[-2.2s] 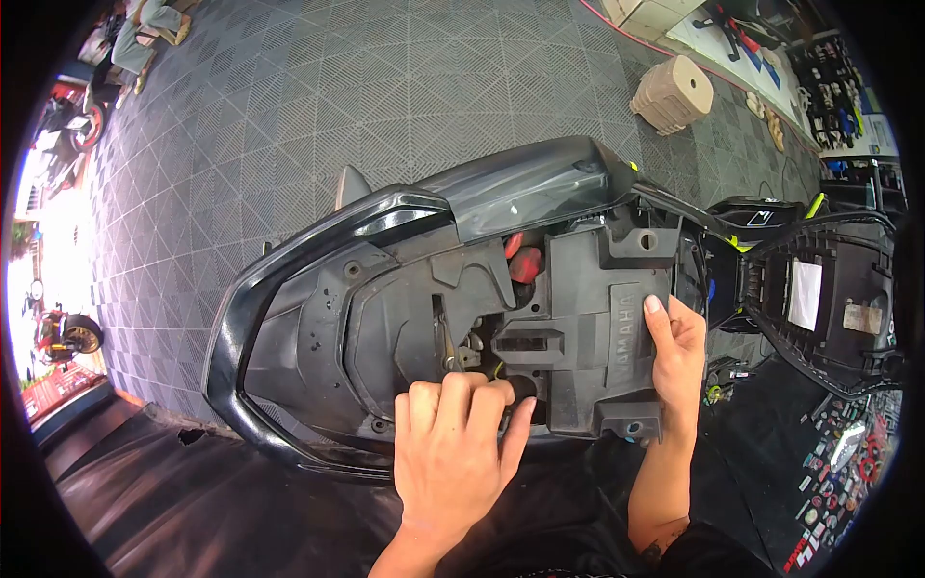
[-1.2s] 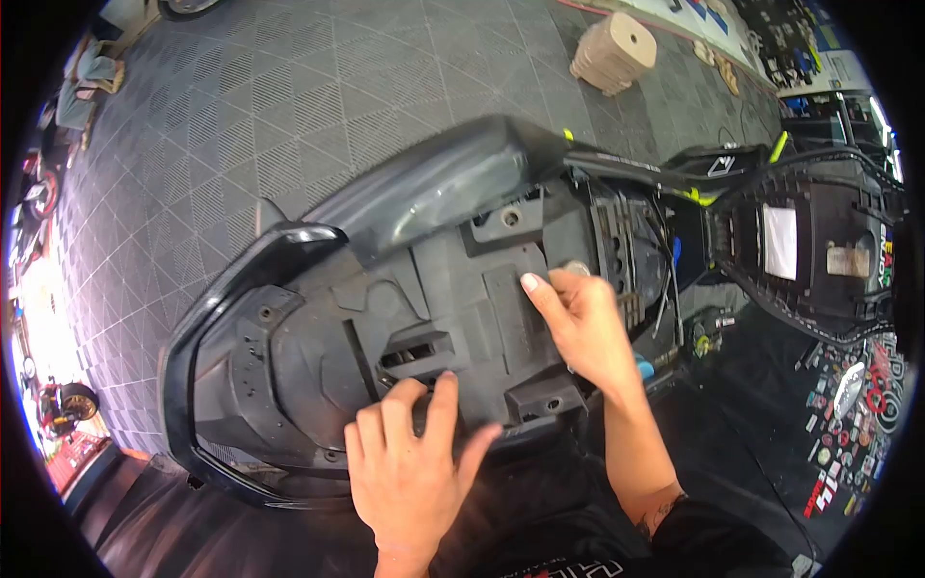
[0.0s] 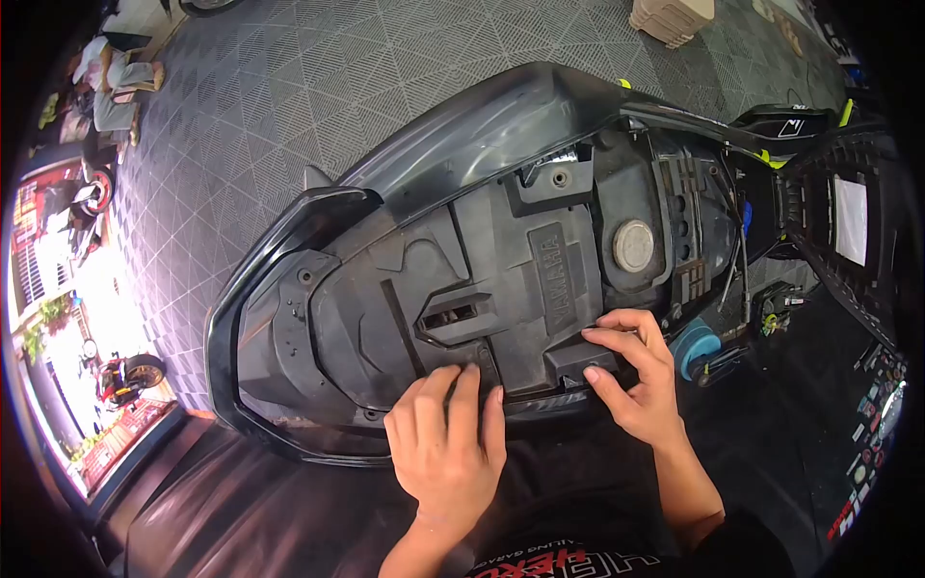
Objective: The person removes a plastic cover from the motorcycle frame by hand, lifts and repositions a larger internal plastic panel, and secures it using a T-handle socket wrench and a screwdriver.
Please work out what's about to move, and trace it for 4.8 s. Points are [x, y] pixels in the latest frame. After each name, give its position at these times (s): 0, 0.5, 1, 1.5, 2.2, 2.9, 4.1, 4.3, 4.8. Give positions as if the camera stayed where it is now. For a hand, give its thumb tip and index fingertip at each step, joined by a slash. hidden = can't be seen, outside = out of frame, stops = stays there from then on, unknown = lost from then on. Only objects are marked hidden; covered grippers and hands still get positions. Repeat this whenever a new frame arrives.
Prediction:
black plastic Yamaha cover: [520, 286] [505, 292] [491, 303] [501, 311] [508, 299] [511, 277] [533, 283] stops
left hand: [494, 395]/[466, 373] [483, 370]/[471, 368] [473, 370]/[469, 375] [469, 363]/[458, 370] [456, 281]/[446, 292] [507, 331]/[482, 276] [787, 227]/[788, 213] [738, 193]/[737, 175] [725, 190]/[720, 185]
right hand: [587, 373]/[588, 337] [579, 376]/[590, 334] [582, 374]/[592, 335] [581, 372]/[590, 336] [585, 369]/[593, 332] [606, 370]/[611, 332] [781, 351]/[780, 334] [772, 384]/[769, 379] [771, 387]/[768, 383]

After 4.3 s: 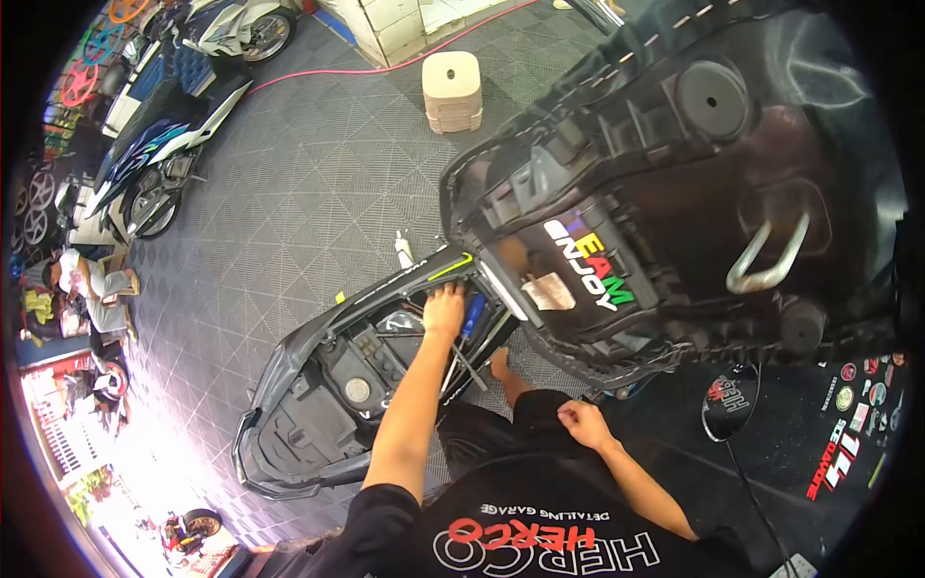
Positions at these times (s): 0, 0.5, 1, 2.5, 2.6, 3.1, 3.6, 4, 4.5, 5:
small silver bolt: hidden hidden hidden hidden hidden hidden [374, 410] [354, 445] [323, 464] [284, 485]
small silver bolt: hidden hidden hidden [471, 512] [468, 512] [441, 531] [352, 514] [336, 506] [332, 510] [340, 513]
left hand: [456, 299]/[458, 282] [454, 297]/[454, 294] [450, 301]/[447, 295] [473, 513]/[472, 515] [470, 515]/[468, 516] [443, 533]/[440, 534] [351, 516]/[351, 510] [335, 509]/[335, 504] [332, 513]/[331, 508] [341, 515]/[340, 510]
right hand: [560, 416]/[560, 412] [577, 414]/[578, 410] [509, 404]/[510, 397] [465, 298]/[467, 294] [463, 298]/[466, 294] [463, 298]/[468, 293] [371, 412]/[377, 410] [356, 449]/[354, 441] [324, 466]/[322, 460] [287, 486]/[284, 483]

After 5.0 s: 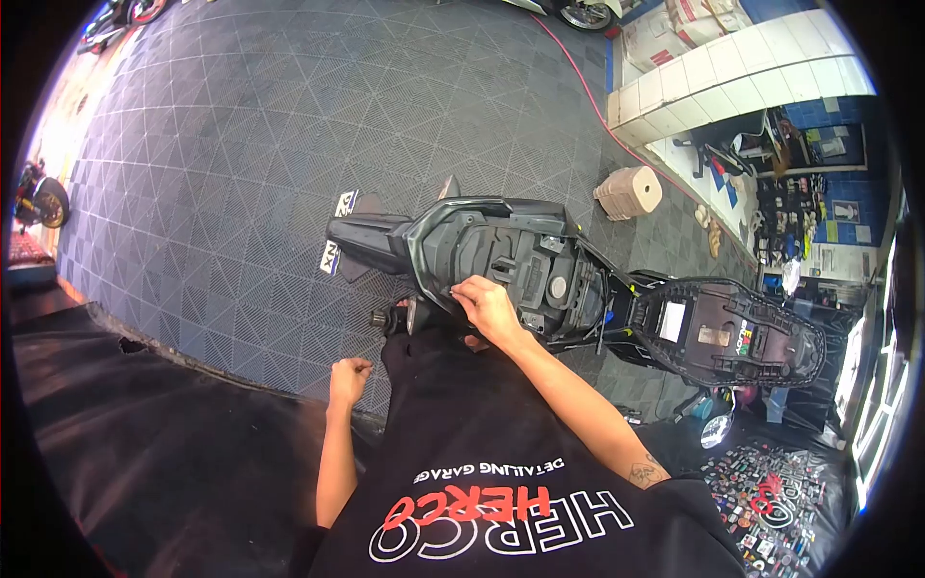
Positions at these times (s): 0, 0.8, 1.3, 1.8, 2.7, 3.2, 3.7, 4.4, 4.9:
small silver bolt: [369, 366] [372, 368] [370, 364] [369, 365] [428, 313] [475, 284] [475, 222] stops
left hand: [369, 369]/[368, 362] [370, 370]/[369, 364] [368, 367]/[367, 362] [370, 366]/[367, 360] [423, 314]/[423, 317] [474, 295]/[468, 281] [456, 286]/[453, 275] [453, 280]/[453, 278] [451, 279]/[452, 279]
right hand: [457, 297]/[456, 291] [455, 298]/[454, 291] [459, 299]/[453, 292] [455, 297]/[462, 293] [463, 290]/[465, 286] [484, 282]/[479, 276] [477, 221]/[478, 215] [466, 218]/[479, 221] [620, 318]/[619, 310]

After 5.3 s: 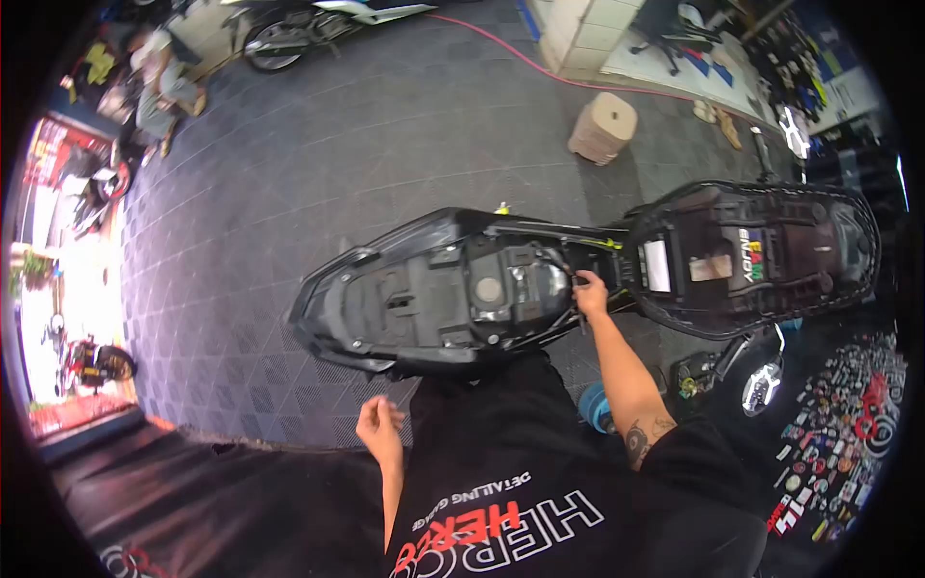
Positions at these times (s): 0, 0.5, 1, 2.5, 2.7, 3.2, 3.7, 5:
three-arm T-handle socket wrench: [577, 296] [574, 283] [468, 321] [332, 261] [327, 266] [321, 264] [322, 270] [336, 259]
left hand: [382, 401]/[387, 399] [434, 403]/[437, 402] [390, 351]/[385, 324] [337, 286]/[315, 270] [335, 276]/[324, 260] [329, 268]/[328, 261] [339, 277]/[342, 263] [304, 271]/[306, 277]
right hand: [578, 290]/[580, 275] [574, 283]/[564, 289] [466, 329]/[460, 329] [337, 250]/[356, 280] [325, 268]/[343, 266] [306, 276]/[326, 273] [309, 283]/[299, 270] [329, 277]/[346, 272]

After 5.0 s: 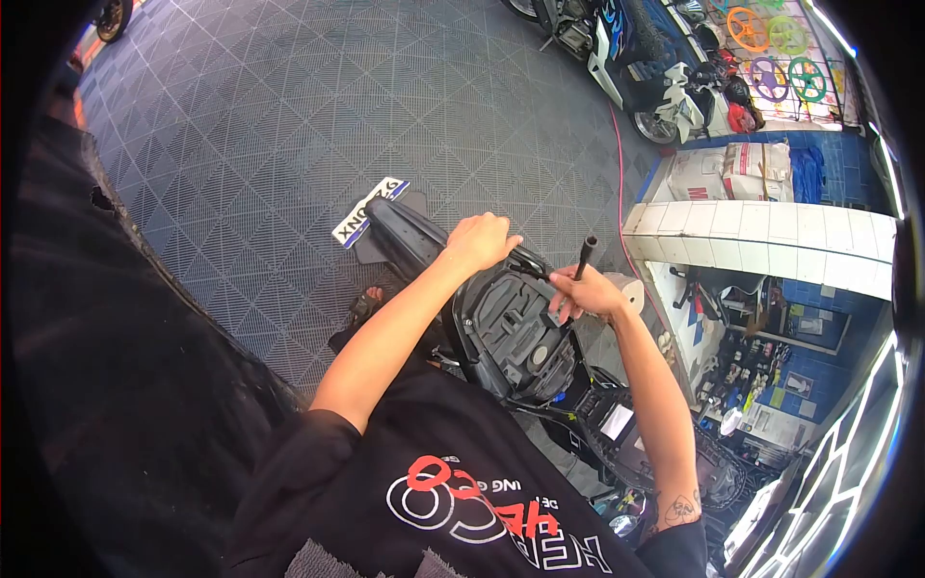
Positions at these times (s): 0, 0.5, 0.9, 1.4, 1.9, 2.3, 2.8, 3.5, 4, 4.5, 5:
three-arm T-handle socket wrench: [572, 280] [567, 297] [570, 281] [572, 283] [571, 291] [577, 279] [592, 282] [557, 282] [572, 288] [565, 302] [562, 298]
left hand: [519, 240]/[498, 236] [518, 239]/[498, 235] [517, 240]/[498, 234] [538, 287]/[549, 264] [578, 370]/[569, 362] [604, 201]/[570, 232] [642, 266]/[615, 268] [518, 239]/[491, 234] [519, 239]/[493, 236] [521, 249]/[486, 246] [523, 253]/[507, 252]
right hand: [549, 280]/[545, 282] [560, 295]/[551, 276] [546, 278]/[540, 278] [576, 245]/[538, 276] [611, 230]/[590, 244] [618, 303]/[591, 313] [564, 316]/[557, 285] [544, 267]/[560, 282] [544, 287]/[535, 282] [556, 307]/[544, 283] [545, 296]/[542, 277]

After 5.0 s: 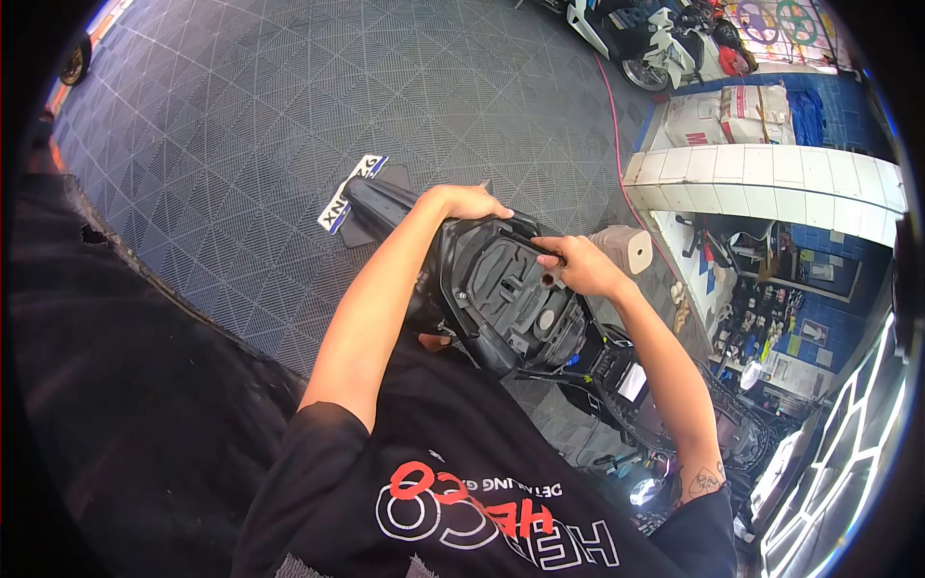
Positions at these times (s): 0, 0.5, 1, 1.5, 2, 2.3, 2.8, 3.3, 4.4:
three-arm T-handle socket wrench: [558, 260] [563, 278] [569, 269] [564, 256] [593, 325] [533, 359] [540, 327] stops
left hand: [511, 215]/[497, 215] [507, 217]/[499, 214] [509, 217]/[501, 215] [507, 217]/[497, 213] [508, 219]/[498, 211] [511, 218]/[500, 213] [507, 219]/[500, 214] [509, 215]/[501, 214] [514, 332]/[514, 320]
right hand: [539, 260]/[534, 239] [558, 265]/[543, 241] [555, 239]/[535, 259] [561, 241]/[542, 246] [573, 322]/[565, 307] [514, 353]/[506, 328] [531, 331]/[514, 307] [519, 338]/[512, 320] [537, 324]/[536, 357]

